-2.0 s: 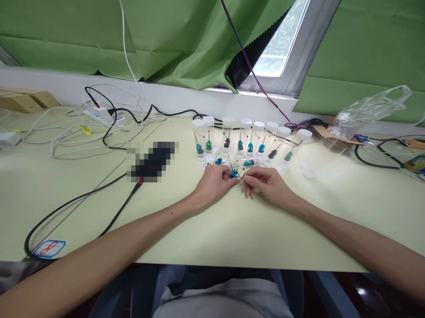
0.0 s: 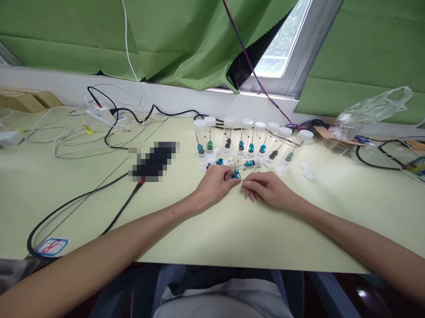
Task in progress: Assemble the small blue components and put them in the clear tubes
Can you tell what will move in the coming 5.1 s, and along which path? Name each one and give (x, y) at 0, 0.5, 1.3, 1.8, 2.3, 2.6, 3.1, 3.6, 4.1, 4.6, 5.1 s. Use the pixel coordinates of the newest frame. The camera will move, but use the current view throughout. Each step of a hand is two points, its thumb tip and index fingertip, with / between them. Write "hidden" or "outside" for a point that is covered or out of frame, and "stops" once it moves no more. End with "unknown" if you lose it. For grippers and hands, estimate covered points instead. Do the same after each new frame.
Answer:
right hand: (245, 182)/(247, 195) (244, 190)/(243, 195) (245, 192)/(242, 196) (246, 193)/(243, 195) (245, 195)/(243, 194) (246, 193)/(243, 195) (244, 189)/(244, 195) (245, 189)/(243, 187) (245, 184)/(245, 190) (245, 181)/(247, 194) (247, 178)/(248, 189)

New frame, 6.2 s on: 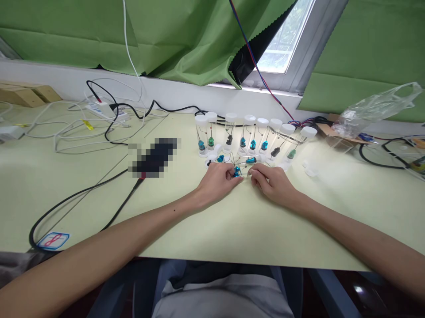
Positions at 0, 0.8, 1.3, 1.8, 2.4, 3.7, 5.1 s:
left hand: (243, 177)/(229, 183) (244, 178)/(232, 183) (243, 180)/(236, 182) (242, 178)/(235, 184) (242, 178)/(233, 186) (243, 177)/(235, 183) (239, 175)/(237, 177)
right hand: (253, 171)/(254, 182) (253, 169)/(255, 182) (253, 167)/(254, 181) (252, 170)/(252, 182) (255, 172)/(246, 175) stops

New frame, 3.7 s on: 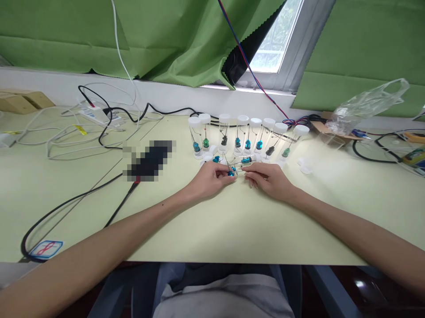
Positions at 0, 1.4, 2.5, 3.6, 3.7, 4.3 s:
right hand: (249, 173)/(241, 173) (247, 169)/(244, 173) (245, 175)/(249, 184) (249, 173)/(250, 183) (251, 174)/(246, 180) (248, 175)/(253, 187)

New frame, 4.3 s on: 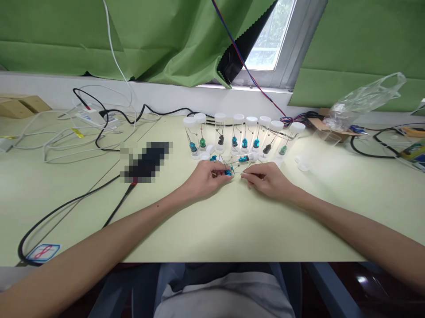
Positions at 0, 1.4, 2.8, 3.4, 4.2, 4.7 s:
right hand: (244, 174)/(250, 186) (247, 173)/(240, 175) (246, 165)/(243, 169) (245, 169)/(245, 172) (248, 163)/(244, 171) (247, 164)/(241, 169)

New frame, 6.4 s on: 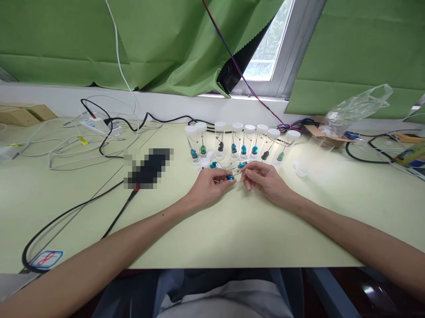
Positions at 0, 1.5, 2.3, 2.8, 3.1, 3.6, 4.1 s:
right hand: (246, 171)/(243, 172) (247, 171)/(242, 174) (250, 179)/(242, 177) (250, 182)/(244, 178) (247, 184)/(243, 180) (245, 180)/(244, 178) (246, 173)/(244, 180)

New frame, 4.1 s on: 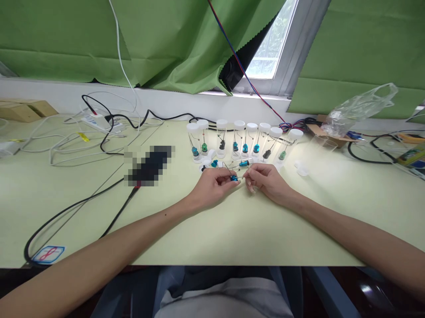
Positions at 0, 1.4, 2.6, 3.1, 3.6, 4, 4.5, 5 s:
right hand: (248, 171)/(245, 178) (251, 167)/(245, 172) (254, 181)/(243, 178) (249, 183)/(243, 178) (246, 181)/(242, 178) (246, 175)/(243, 181) (250, 170)/(244, 181) (251, 167)/(245, 178)

